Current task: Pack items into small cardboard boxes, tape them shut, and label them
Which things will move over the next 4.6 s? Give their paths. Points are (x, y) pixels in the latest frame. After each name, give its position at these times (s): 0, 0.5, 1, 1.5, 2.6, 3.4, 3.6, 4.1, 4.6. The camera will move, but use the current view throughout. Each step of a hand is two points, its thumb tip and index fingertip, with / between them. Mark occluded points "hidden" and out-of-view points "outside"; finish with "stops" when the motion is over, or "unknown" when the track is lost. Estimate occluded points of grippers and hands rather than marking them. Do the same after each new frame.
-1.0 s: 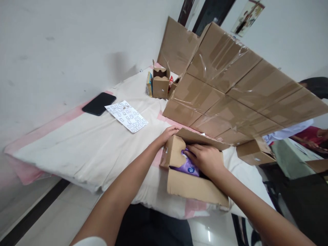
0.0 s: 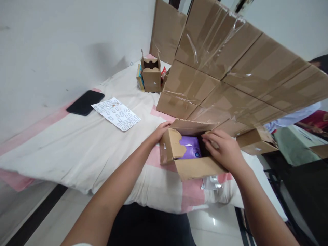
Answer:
long brown cardboard box: (194, 151) (193, 153) (189, 149) (189, 154) (188, 145) (179, 148) stops
left hand: (173, 128)/(174, 127) (171, 124)/(173, 126) (163, 118)/(172, 123) (175, 126)/(172, 136) (182, 157)/(186, 142) (210, 192)/(221, 170) (210, 193)/(220, 167) (210, 190)/(222, 166) (209, 185)/(219, 162)
right hand: (203, 142)/(200, 138) (229, 153)/(225, 144) (227, 163)/(212, 152) (240, 174)/(230, 148) (214, 153)/(216, 147) (244, 170)/(233, 163) (240, 167)/(230, 162) (233, 169)/(231, 166) (226, 174)/(222, 173)

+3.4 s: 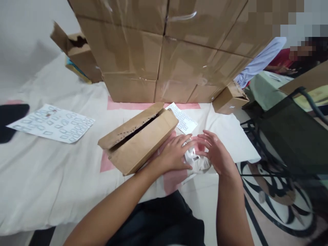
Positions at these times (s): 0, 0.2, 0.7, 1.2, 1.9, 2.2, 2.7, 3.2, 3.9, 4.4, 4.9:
strip of clear tape: hidden hidden hidden hidden (193, 153) (200, 168) (197, 165) (195, 162) (195, 166) stops
left hand: (190, 166)/(196, 141) (191, 166)/(194, 139) (189, 163)/(195, 138) (188, 159)/(192, 135) (189, 160)/(190, 134) (189, 160)/(190, 134) (188, 160)/(188, 134) (190, 162)/(188, 133) (198, 157)/(194, 136) (195, 154)/(192, 135) (194, 153)/(192, 135)
right hand: (212, 136)/(204, 131) (208, 134)/(201, 131) (201, 138)/(201, 135) (198, 145)/(197, 144) (196, 153)/(201, 162) (210, 174)/(212, 182) (204, 172)/(210, 185) (200, 171)/(202, 180) (196, 167)/(202, 179) stops

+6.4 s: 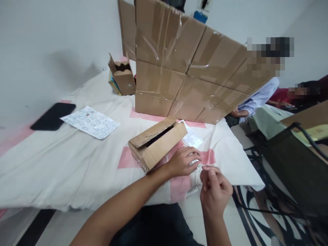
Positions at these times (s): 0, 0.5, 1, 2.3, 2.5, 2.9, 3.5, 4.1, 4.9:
long brown cardboard box: (157, 143) (157, 143) (161, 151) (153, 148) (154, 146) (155, 148) (150, 149) stops
strip of clear tape: (200, 167) (192, 136) (178, 124) (164, 116) (163, 113) (163, 115) (163, 117) (161, 121) (162, 119)
left hand: (200, 163)/(201, 162) (184, 163)/(190, 161) (167, 140)/(167, 139) (159, 115)/(156, 120) (156, 113)/(154, 119) (157, 114)/(154, 119) (156, 117)/(148, 118) (153, 118)/(149, 122) (153, 119)/(150, 120)
right hand: (209, 171)/(210, 188) (206, 130)/(209, 146) (186, 122)/(191, 133) (170, 119)/(175, 128) (169, 119)/(174, 129) (170, 118)/(175, 128) (169, 124)/(173, 133) (167, 123)/(173, 134) (172, 122)/(173, 128)

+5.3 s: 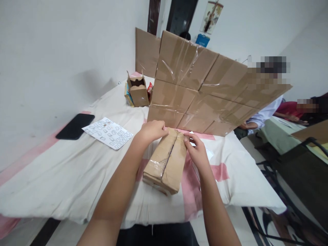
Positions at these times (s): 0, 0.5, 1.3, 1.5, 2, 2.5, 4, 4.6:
strip of clear tape: (176, 133) (178, 135) (183, 135) (183, 136) (184, 137) (185, 136) (190, 139) (194, 140)
left hand: (167, 132)/(162, 133) (167, 132)/(164, 132) (175, 133)/(175, 133) (176, 139)/(178, 138) (173, 136)/(175, 137) (173, 134)/(174, 136) (181, 135)/(180, 135) (184, 133)/(178, 134)
right hand: (185, 140)/(183, 137) (189, 136)/(187, 138) (188, 139)/(187, 140) (189, 139)/(188, 140) (191, 138)/(191, 141) (192, 143)/(192, 136) (197, 145)/(201, 147) (201, 143)/(206, 151)

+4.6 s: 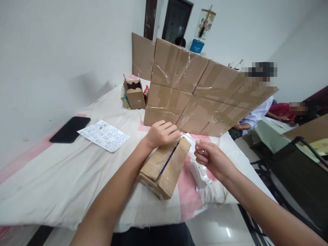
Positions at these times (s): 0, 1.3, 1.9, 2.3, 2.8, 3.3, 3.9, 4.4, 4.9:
strip of clear tape: (189, 139) (178, 132) (176, 134) (177, 134) (178, 134) (180, 135) (181, 136) (184, 136) (187, 138)
left hand: (179, 133)/(173, 134) (177, 133)/(179, 132) (173, 135)/(178, 131) (176, 131)/(178, 131) (175, 139)/(179, 134) (174, 130)/(179, 132) (181, 134)/(178, 135) (182, 133)/(181, 133) (186, 136)/(184, 134)
right hand: (195, 142)/(200, 150) (179, 130)/(192, 138) (183, 133)/(195, 142) (183, 134)/(195, 144) (187, 134)/(195, 146) (189, 133)/(196, 144) (191, 135)/(197, 142) (194, 136)/(198, 139) (199, 144)/(205, 157)

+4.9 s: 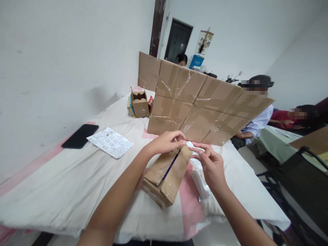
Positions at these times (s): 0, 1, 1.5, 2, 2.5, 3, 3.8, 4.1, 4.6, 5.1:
long brown cardboard box: (168, 175) (167, 172) (166, 170) (166, 169) (166, 169) (168, 169) (171, 168) (180, 173) (169, 170) (169, 151)
strip of clear tape: (187, 145) (186, 146) (183, 146) (177, 145) (178, 148) (180, 149) (185, 148) (190, 150) (183, 154) (183, 144)
left hand: (186, 143)/(185, 142) (184, 147)/(186, 143) (177, 143)/(180, 143) (169, 139)/(170, 140) (176, 145)/(170, 145) (174, 147)/(170, 146) (178, 143)/(173, 145) (190, 173)/(183, 156) (168, 175)/(170, 160) (164, 154)/(170, 146)
right hand: (199, 150)/(205, 164) (190, 151)/(197, 163) (185, 152)/(190, 162) (183, 153)/(190, 162) (183, 153)/(189, 162) (184, 154)/(191, 165) (218, 163)/(223, 162) (219, 163)/(223, 162) stops

